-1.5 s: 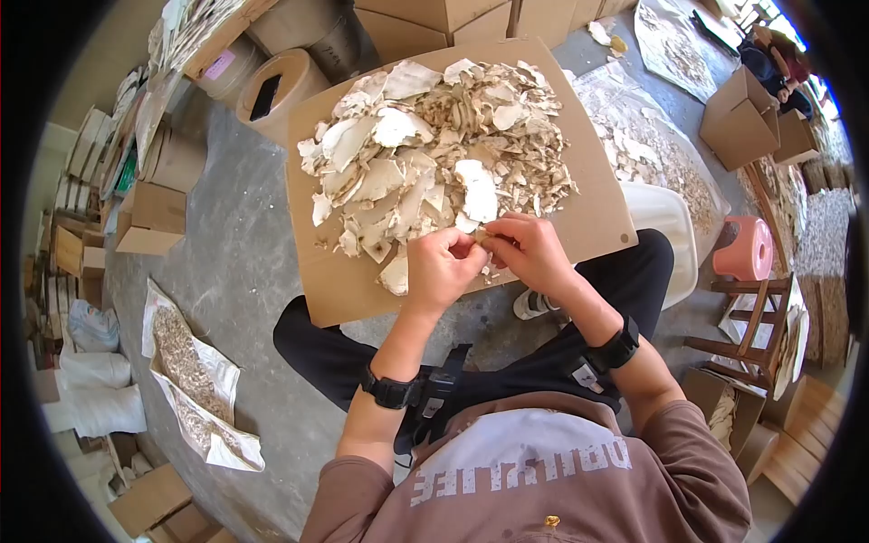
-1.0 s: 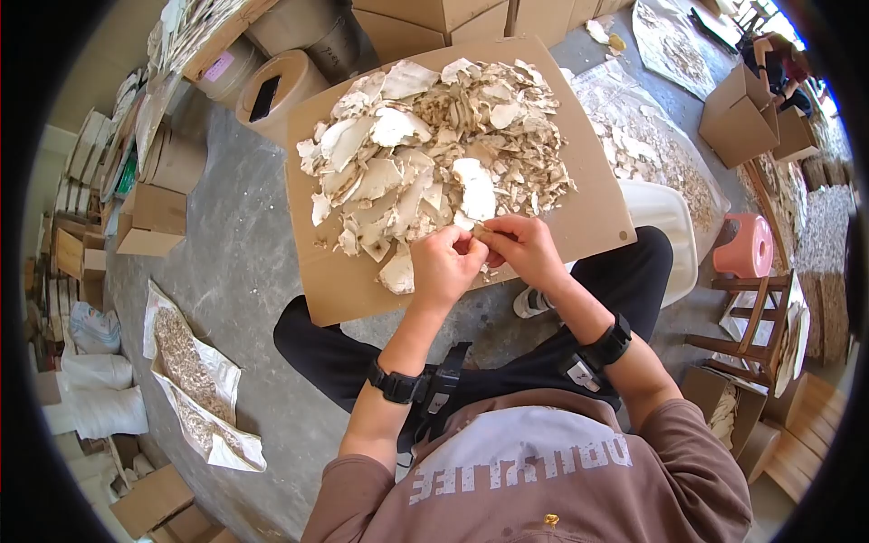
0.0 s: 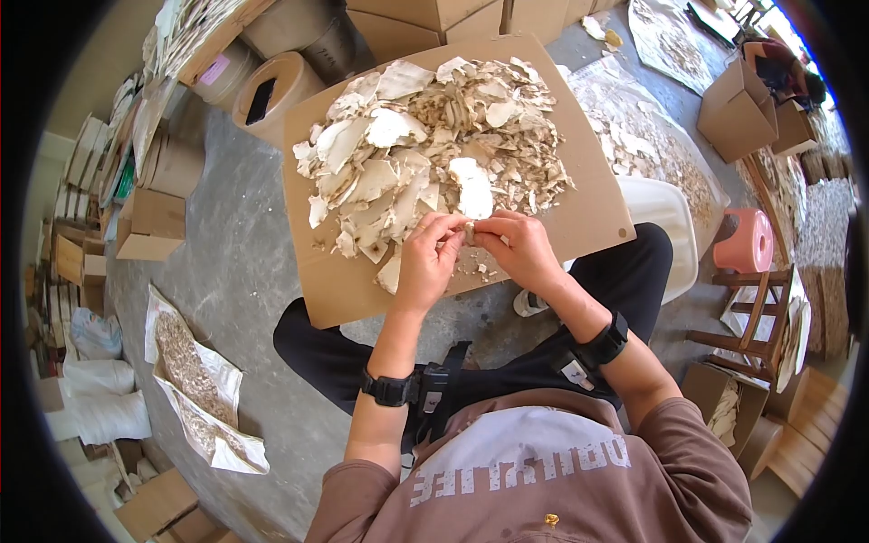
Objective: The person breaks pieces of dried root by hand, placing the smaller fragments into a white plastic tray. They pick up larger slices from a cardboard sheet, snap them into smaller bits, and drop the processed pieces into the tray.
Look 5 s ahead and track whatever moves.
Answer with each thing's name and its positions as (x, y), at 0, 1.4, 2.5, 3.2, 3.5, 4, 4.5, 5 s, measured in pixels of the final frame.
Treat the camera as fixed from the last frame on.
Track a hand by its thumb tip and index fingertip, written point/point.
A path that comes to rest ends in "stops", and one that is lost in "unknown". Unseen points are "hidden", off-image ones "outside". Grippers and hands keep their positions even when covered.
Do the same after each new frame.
small pale dried root piece: (470, 232) (459, 220) (460, 230) (459, 231) (454, 223) (452, 223) (454, 229) (460, 222)
left hand: (460, 234)/(466, 221) (457, 236)/(457, 226) (451, 230)/(449, 221) (454, 229)/(454, 224) (445, 221)/(448, 215) (442, 221)/(445, 218) (443, 226)/(447, 221) (449, 222)/(454, 216)
right hand: (483, 236)/(478, 230) (475, 220)/(468, 228) (469, 235)/(463, 243) (468, 233)/(468, 250) (470, 221)/(465, 235) (462, 224)/(460, 233) (466, 234)/(462, 244) (473, 221)/(467, 233)

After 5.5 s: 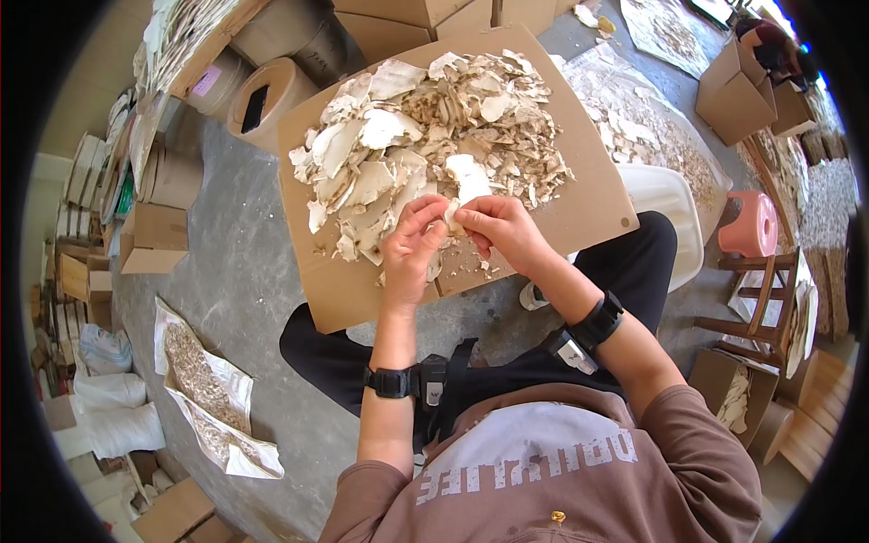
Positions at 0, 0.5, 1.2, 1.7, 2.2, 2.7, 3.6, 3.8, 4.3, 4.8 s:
small pale dried root piece: (454, 217) (452, 224) (455, 231) (460, 226) (465, 231) (459, 240) (463, 241) (457, 243) (461, 221) (548, 164)
left hand: (444, 225)/(444, 206) (446, 223)/(447, 212) (450, 231)/(451, 219) (458, 231)/(461, 222) (460, 235)/(463, 226) (447, 235)/(452, 222) (452, 231)/(459, 221) (448, 236)/(454, 225) (440, 221)/(435, 210) (454, 212)/(452, 203)
right hand: (460, 211)/(458, 224) (462, 223)/(460, 232) (467, 230)/(466, 242) (467, 228)/(464, 236) (473, 230)/(471, 236) (465, 233)/(461, 241) (473, 229)/(469, 243) (467, 241)/(467, 250) (473, 226)/(470, 222) (563, 171)/(554, 178)

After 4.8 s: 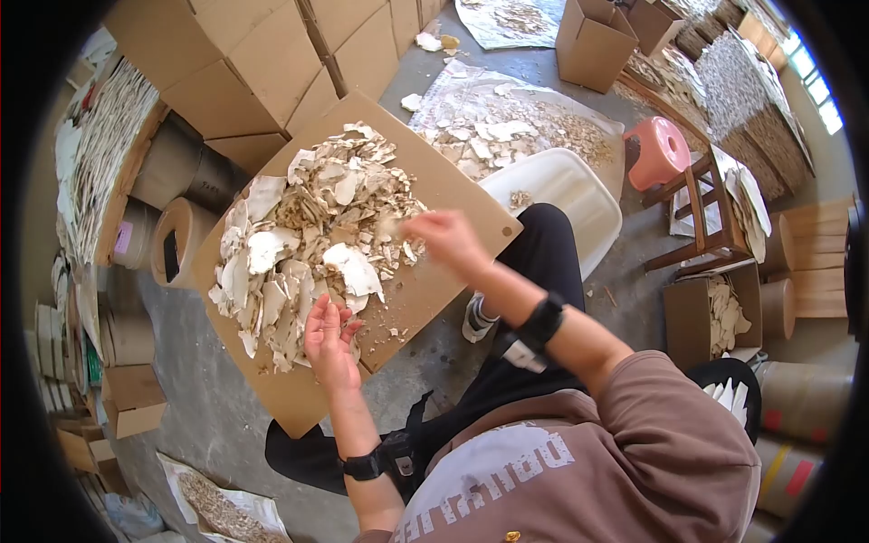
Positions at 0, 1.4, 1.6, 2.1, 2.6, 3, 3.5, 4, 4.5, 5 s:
large white root slice with brown spots: (354, 270) (354, 270) (354, 270) (354, 270) (353, 267) (359, 262) (332, 300) (326, 305) stops
left hand: (330, 307)/(329, 298) (350, 323)/(353, 316) (353, 322)/(355, 316) (358, 324)/(361, 317) (352, 329)/(356, 323) (343, 320)/(354, 315) (336, 317)/(337, 312) (350, 323)/(351, 324) (336, 313)/(339, 310) (340, 316)/(343, 313)
right hand: (407, 227)/(405, 235) (549, 89)/(545, 98) (555, 150)/(554, 141) (422, 231)/(418, 228) (364, 277)/(353, 241) (368, 266)/(360, 255) (365, 301)/(362, 302) (364, 317)/(370, 325) (362, 296)/(364, 305) (358, 311)/(361, 317)

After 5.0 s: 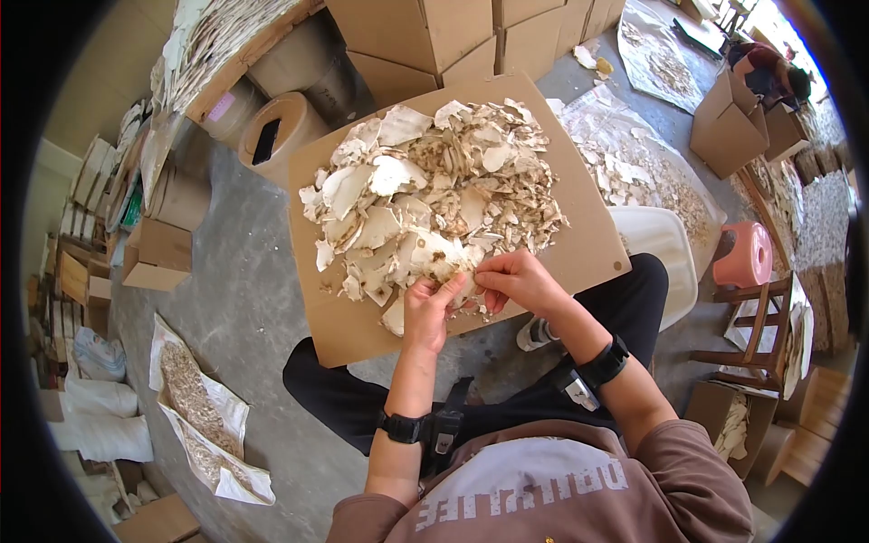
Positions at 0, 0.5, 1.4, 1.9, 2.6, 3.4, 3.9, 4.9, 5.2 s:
large white root slice with brown spots: (443, 261) (441, 258) (443, 262) (440, 259) (450, 272) (401, 255) (387, 262) (446, 273) (483, 286)
left hand: (459, 273)/(461, 271) (461, 271)/(460, 273) (458, 271)/(460, 269) (458, 279)/(460, 278) (459, 276)/(465, 267) (416, 259)/(419, 266) (398, 275)/(400, 277) (449, 298)/(442, 283) (475, 311)/(461, 280)
right hand: (479, 276)/(475, 283) (481, 270)/(476, 274) (492, 257)/(486, 264) (477, 273)/(476, 279) (485, 275)/(482, 278) (588, 249)/(582, 255) (685, 228)/(685, 223) (646, 226)/(641, 216) (512, 272)/(510, 247)

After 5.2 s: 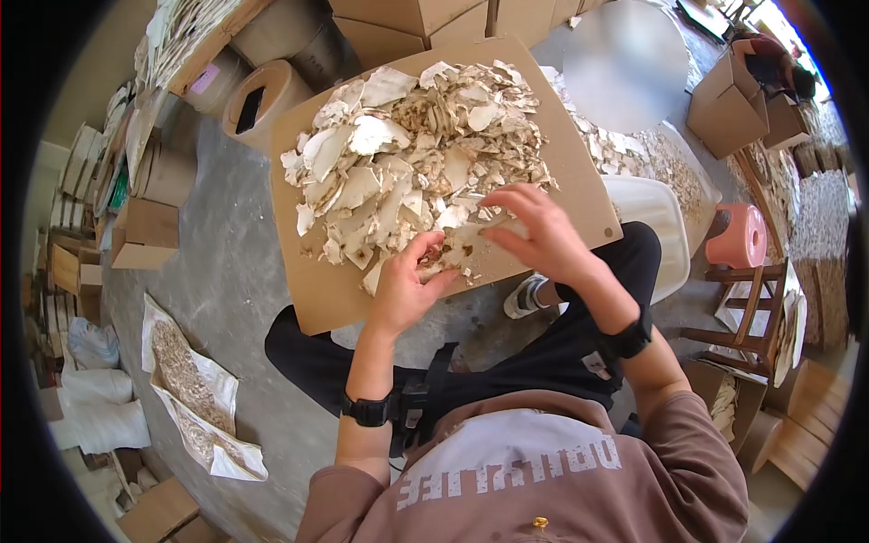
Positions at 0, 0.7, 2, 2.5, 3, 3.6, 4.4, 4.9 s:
large white root slice with brown spots: (464, 246) (430, 233) (453, 255) (449, 258) (451, 254) (446, 259) (453, 259) (447, 263)
left hand: (456, 272)/(441, 239) (410, 228)/(410, 221) (444, 240)/(442, 245) (434, 237)/(437, 236) (433, 227)/(441, 228) (439, 227)/(445, 224) (442, 225)/(433, 233) (436, 227)/(427, 229)
right hand: (495, 231)/(493, 204) (459, 220)/(460, 207) (461, 250)/(462, 251) (456, 248)/(457, 254) (466, 218)/(453, 229) (459, 230)/(456, 235) (455, 226)/(459, 227) (448, 237)/(450, 239)

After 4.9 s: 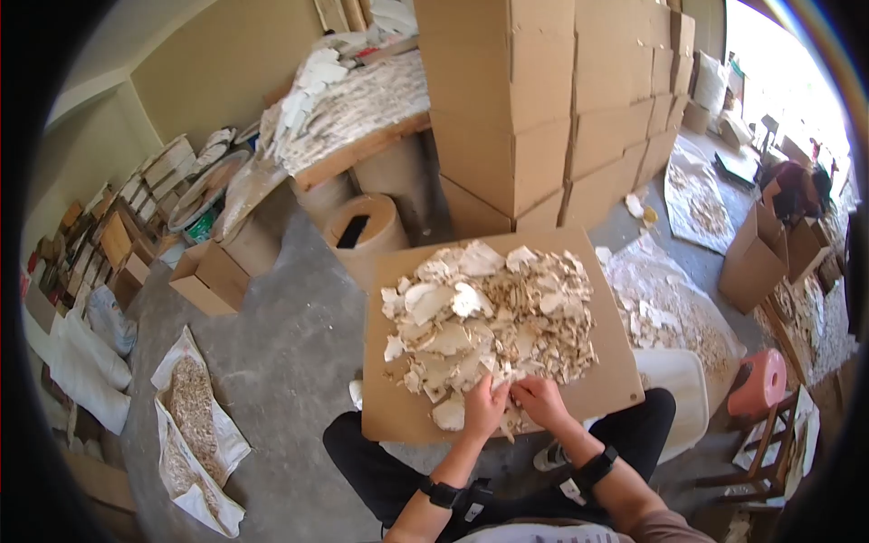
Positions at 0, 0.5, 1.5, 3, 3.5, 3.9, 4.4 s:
large white root slice with brown spots: (509, 407) (494, 395) (507, 394) (494, 417) (522, 423) (509, 428) (509, 433)
left hand: (509, 380)/(501, 381) (486, 368)/(487, 374) (512, 377)/(503, 382) (494, 390)/(495, 382) (531, 405)/(532, 402) (526, 413)/(525, 411) (524, 408)/(517, 416)
right hand: (513, 389)/(514, 392) (540, 368)/(539, 372) (519, 378)/(521, 377) (649, 358)/(648, 350) (550, 393)/(545, 388) (541, 405)/(537, 400) (537, 404)/(537, 405)

